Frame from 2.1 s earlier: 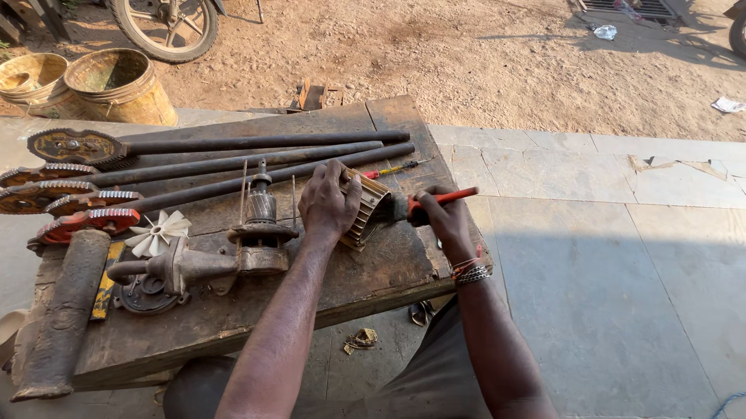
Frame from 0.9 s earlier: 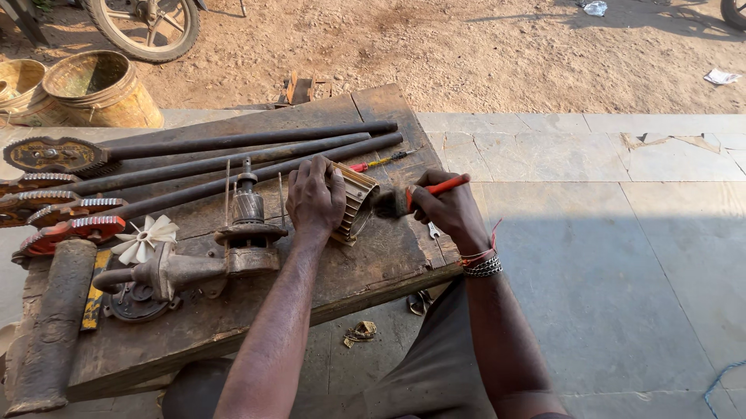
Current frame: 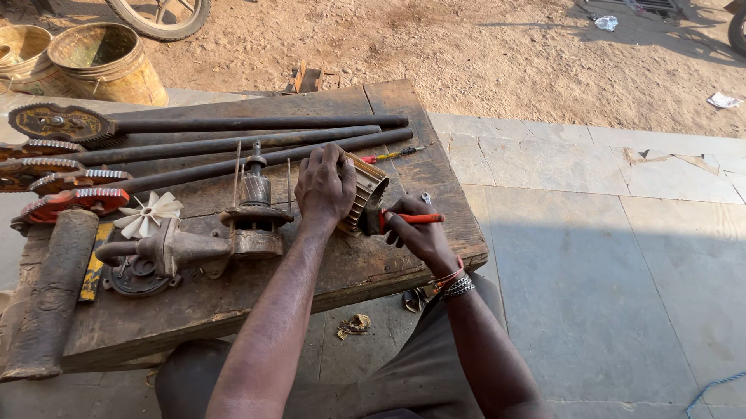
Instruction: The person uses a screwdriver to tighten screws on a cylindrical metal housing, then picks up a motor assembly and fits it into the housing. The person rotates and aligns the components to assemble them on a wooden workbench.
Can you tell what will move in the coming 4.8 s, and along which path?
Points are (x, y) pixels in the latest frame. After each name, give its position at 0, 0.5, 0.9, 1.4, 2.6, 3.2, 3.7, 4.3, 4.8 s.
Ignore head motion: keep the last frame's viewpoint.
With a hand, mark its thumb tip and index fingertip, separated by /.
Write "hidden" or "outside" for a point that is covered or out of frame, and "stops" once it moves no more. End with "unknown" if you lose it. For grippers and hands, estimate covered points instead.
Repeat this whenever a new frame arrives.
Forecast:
red-handled paintbrush: (389, 220) (393, 219) (426, 227) (388, 224) (390, 190) stops
finned cylindrical metal housing: (364, 193) (364, 192) (349, 195) (330, 212) (340, 195) (349, 201) (355, 210) (351, 215) (351, 215)
left hand: (346, 160)/(341, 162) (345, 157)/(341, 160) (325, 175)/(317, 162) (300, 211)/(294, 201) (321, 175)/(300, 161) (374, 167)/(373, 152) (375, 215)/(372, 167) (185, 202)/(85, 161) (129, 214)/(132, 216)
right hand: (398, 211)/(397, 216) (382, 212)/(378, 210) (431, 217)/(426, 223) (397, 210)/(396, 220) (435, 220)/(422, 195) (427, 222)/(431, 207) (424, 224)/(428, 210) (425, 225)/(426, 214) (424, 225)/(425, 216)

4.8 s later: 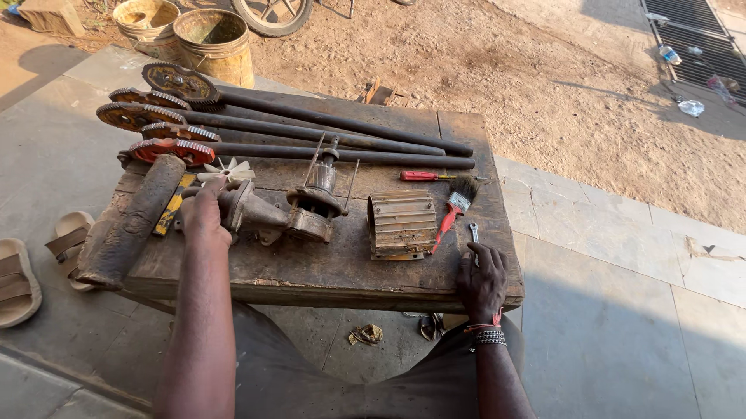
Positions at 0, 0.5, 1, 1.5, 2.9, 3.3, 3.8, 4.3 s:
red-handled paintbrush: (453, 211) (453, 211) (453, 211) (453, 211) (468, 215) (404, 149) (409, 146) (447, 184)
motor rotor assembly with pump body and bent pipe: (286, 215) (290, 196) (255, 174) (254, 181) (301, 156) stops
left hand: (219, 173)/(219, 176) (240, 106)/(249, 131) (243, 116)/(241, 120) (228, 98)/(220, 93) (408, 256)/(358, 192) stops
right hand: (469, 253)/(471, 244) (469, 255)/(471, 248) (465, 254)/(469, 246) (415, 255)/(422, 193) (473, 220)/(463, 214) (414, 153)/(429, 139) (414, 148)/(410, 141) (441, 182)/(444, 186)

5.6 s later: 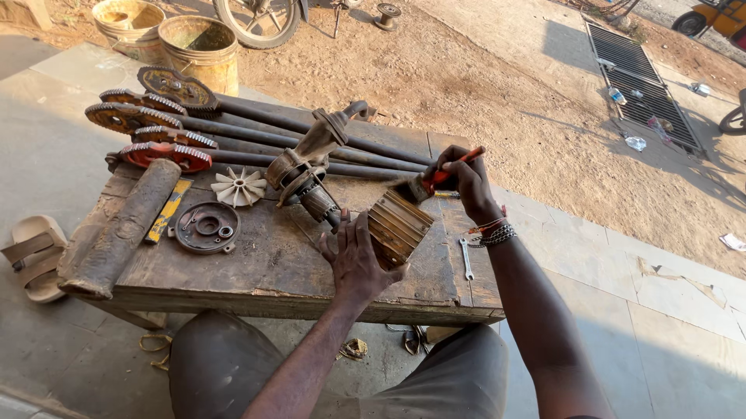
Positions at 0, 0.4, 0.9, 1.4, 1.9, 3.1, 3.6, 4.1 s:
red-handled paintbrush: (431, 180) (458, 176) (500, 213) (454, 223) stops
finned cylindrical metal housing: (397, 227) (397, 228) (396, 230) (395, 230) (398, 230) (443, 273) (444, 271) (456, 285)
motor rotor assembly with pump body and bent pipe: (303, 166) (303, 166) (303, 166) (307, 175) (294, 167) (334, 203) (349, 190) (352, 184)
left hand: (409, 277)/(361, 213) (413, 274)/(361, 212) (412, 272)/(361, 213) (366, 128)/(315, 77) (321, 126)/(297, 102) (326, 143)/(305, 111) (375, 221)/(413, 183) (379, 225)/(364, 175)
right hand: (448, 162)/(441, 165) (482, 150)/(475, 153) (489, 185)/(500, 190) (401, 250)/(419, 206) (395, 248)/(424, 207) (441, 291)/(474, 253) (444, 292)/(475, 255) (462, 312)/(492, 277)

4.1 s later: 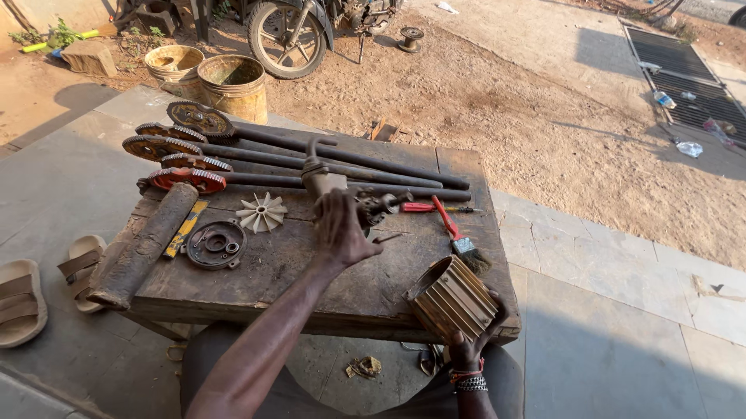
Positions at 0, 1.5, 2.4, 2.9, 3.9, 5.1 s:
finned cylindrical metal housing: (453, 301) (440, 288) (452, 368) (400, 249) (381, 223) (381, 224)
motor rotor assembly with pump body and bent pipe: (345, 200) (337, 231) (285, 239) stops
left hand: (377, 241)/(357, 191) (406, 274)/(348, 230) (446, 405)/(453, 320) (375, 312)/(376, 176) (344, 256)/(387, 160) (345, 275)/(391, 152)
right hand: (458, 330)/(494, 294) (424, 319)/(484, 270) (421, 392)/(473, 317) (512, 246)/(454, 188) (440, 237)/(425, 196) (433, 228)/(423, 199)

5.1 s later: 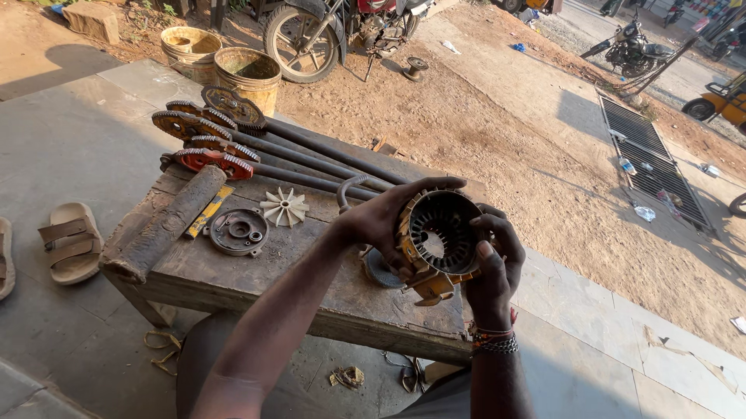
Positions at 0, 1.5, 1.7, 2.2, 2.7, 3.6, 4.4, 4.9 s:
finned cylindrical metal housing: (439, 239) (425, 237) (421, 239) (423, 232) (420, 234) (425, 239) stops
motor rotor assembly with pump body and bent pipe: (373, 250) (373, 250) (373, 250) (373, 250) (373, 250) (373, 250) (353, 226) (365, 230)
left hand: (405, 280)/(461, 178) (407, 312)/(396, 292) (421, 321)/(410, 292) (426, 325)/(415, 278) (427, 325)/(419, 281) (366, 251)/(368, 236) (388, 263)/(384, 245) (384, 263)/(372, 221)
right hand: (487, 249)/(475, 223) (471, 235)/(466, 225) (466, 237)/(461, 225) (471, 231)/(466, 219) (468, 227)/(461, 217) (468, 239)/(461, 226) stops

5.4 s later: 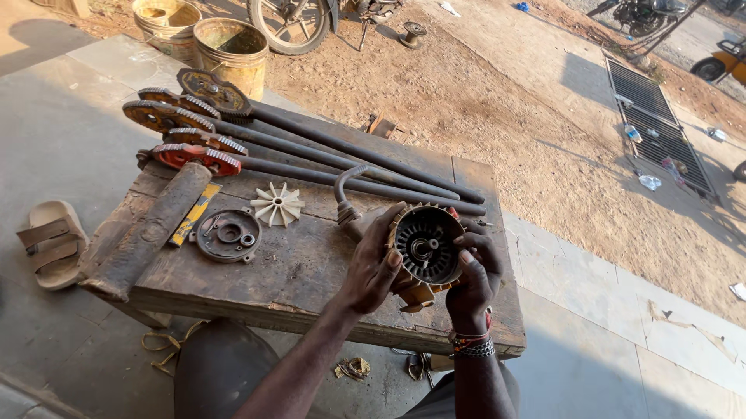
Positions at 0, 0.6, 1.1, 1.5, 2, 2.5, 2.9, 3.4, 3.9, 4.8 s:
finned cylindrical metal housing: (425, 249) (423, 254) (406, 261) (399, 266) (384, 271) (391, 273) (417, 257) (428, 253) (432, 254) (438, 249)
left hand: (393, 257)/(398, 210) (377, 254)/(396, 216) (367, 246)/(391, 218) (351, 245)/(377, 222) (351, 250)/(370, 233) (351, 242)/(371, 224) (362, 242)/(382, 217) (378, 237)/(401, 214) (384, 233)/(406, 212) (388, 236)/(409, 209)
right hand: (467, 259)/(458, 240) (480, 266)/(449, 227) (457, 255)/(426, 248) (443, 257)/(427, 240) (430, 260)/(424, 244) (456, 264)/(437, 243) (477, 281)/(452, 249) (463, 282)/(451, 226) (474, 284)/(453, 236) (490, 270)/(465, 228)

